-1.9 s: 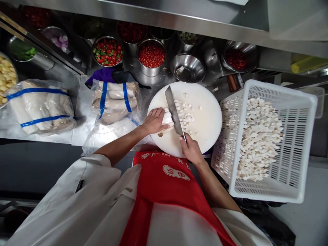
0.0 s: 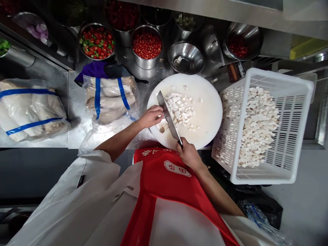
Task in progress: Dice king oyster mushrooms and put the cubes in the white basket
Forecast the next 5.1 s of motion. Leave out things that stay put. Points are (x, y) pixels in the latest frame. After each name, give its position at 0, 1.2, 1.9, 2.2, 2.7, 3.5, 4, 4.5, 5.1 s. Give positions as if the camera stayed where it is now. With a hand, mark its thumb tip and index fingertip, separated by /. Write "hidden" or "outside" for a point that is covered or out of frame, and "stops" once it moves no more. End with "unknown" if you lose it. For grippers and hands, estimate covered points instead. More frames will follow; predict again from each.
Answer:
steel cleaver with black handle: (169, 119) (167, 123) (168, 122) (165, 131) (174, 124) (186, 139) (172, 143) (173, 139) (186, 139)
bunch of cut mushroom pieces: (173, 113) (172, 115) (174, 117) (173, 117) (180, 119) (180, 119) (180, 119) (180, 119) (185, 114)
left hand: (163, 117)/(164, 119) (158, 127)/(158, 127) (162, 135)/(163, 133) (161, 135)/(160, 134) (167, 130)/(168, 131) (144, 118)/(145, 117) (154, 121)/(155, 120) (159, 121)/(161, 119) (192, 137)/(199, 123)
right hand: (178, 143)/(177, 140) (179, 154)/(176, 149) (176, 150)/(174, 144) (181, 159)/(177, 155) (181, 152)/(179, 151) (187, 173)/(184, 165) (180, 174)/(179, 170) (180, 171)/(177, 155) (190, 164)/(184, 151)

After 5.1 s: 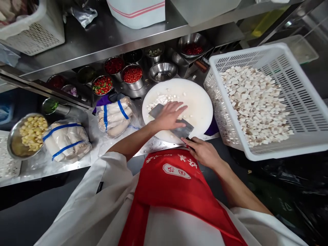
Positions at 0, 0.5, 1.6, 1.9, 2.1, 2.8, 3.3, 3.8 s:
steel cleaver with black handle: (179, 127) (211, 136) (184, 131) (219, 122) (264, 113) (270, 130) (212, 115) (201, 122)
bunch of cut mushroom pieces: (165, 104) (169, 110) (176, 108) (225, 92) (296, 78) hidden hidden hidden
small heap of mushroom cubes: hidden hidden hidden (169, 99) (169, 99) (169, 99) (171, 101) (175, 105)
left hand: (182, 123)/(183, 109) (161, 108)/(159, 101) (177, 116)/(174, 112) (218, 102)/(215, 96) (284, 98)/(282, 83) (225, 76)/(219, 78) (167, 95)/(165, 89) (182, 98)/(183, 96)
right hand: (191, 148)/(182, 139) (217, 169)/(214, 160) (183, 146)/(186, 144) (217, 142)/(217, 138) (258, 132)/(259, 132) (270, 160)/(267, 159) (214, 135)/(217, 140) (211, 139)/(212, 144)

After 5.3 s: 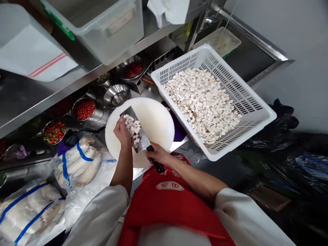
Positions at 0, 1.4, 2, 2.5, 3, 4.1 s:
steel cleaver with black handle: (140, 137) (249, 111) (246, 116) (234, 115) (172, 136) (168, 130)
small mushroom chunk: hidden hidden (196, 99) (194, 99) (148, 130) (148, 125)
left hand: (121, 120)/(125, 118) (192, 99)/(194, 94) (200, 99)/(198, 99) (195, 97)/(194, 97) (149, 130)/(147, 129) (151, 125)/(150, 123)
right hand: (143, 155)/(147, 150) (248, 140)/(251, 137) (246, 146)/(247, 142) (238, 151)/(238, 148) (195, 156)/(185, 150) (194, 156)/(180, 146)

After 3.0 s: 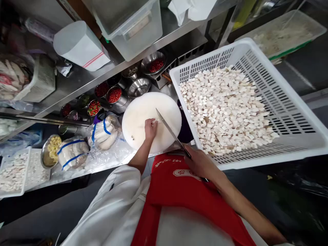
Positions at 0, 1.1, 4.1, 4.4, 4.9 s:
steel cleaver with black handle: (171, 132) (167, 125) (148, 126) (151, 123) (152, 119)
large king oyster mushroom: hidden hidden (112, 188) (124, 142) (141, 125)
left hand: (156, 122)/(155, 121) (159, 119)/(158, 117) (105, 192)/(117, 188) (125, 146)/(128, 142) (137, 120)/(144, 122)
right hand: (187, 157)/(180, 149) (184, 156)/(174, 142) (154, 146)/(159, 143) (159, 144)/(161, 134) (161, 140)/(162, 130)

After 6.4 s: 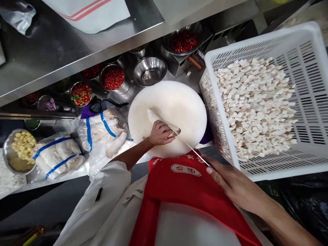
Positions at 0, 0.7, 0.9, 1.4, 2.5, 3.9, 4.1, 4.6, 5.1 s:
steel cleaver with black handle: (179, 137) (171, 123) (176, 133) (173, 131) (162, 121) (158, 118) (160, 120) (166, 124) (164, 127)
left hand: (174, 140)/(170, 135) (169, 137)/(169, 132) (169, 137)/(168, 132) (170, 137)/(168, 133) (159, 130)/(160, 124) (160, 129)/(158, 124) stops
right hand: (209, 170)/(198, 156) (191, 147)/(184, 141) (203, 165)/(194, 153) (193, 155)/(186, 148) (178, 137)/(178, 138) (172, 137)/(171, 135) (175, 142)/(171, 134) (187, 151)/(182, 143) (187, 152)/(182, 145)

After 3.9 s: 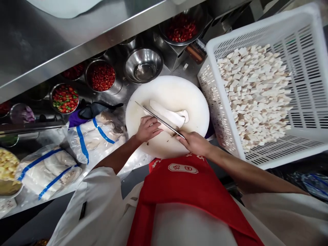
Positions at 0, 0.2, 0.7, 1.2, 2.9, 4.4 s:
steel cleaver with black handle: (159, 120) (162, 120) (170, 126) (168, 129) (217, 121) (171, 140)
large king oyster mushroom: (164, 120) (164, 120) (163, 120) (164, 120) (168, 119) (157, 141)
left hand: (162, 131)/(160, 125) (161, 131)/(160, 125) (160, 130)/(158, 127) (160, 130)/(157, 126) (159, 124)/(168, 113) (158, 146)/(154, 136)
right hand: (177, 139)/(175, 136) (180, 143)/(175, 135) (197, 154)/(189, 145) (196, 154)/(189, 147) (221, 159)/(217, 145) (194, 160)/(183, 151)

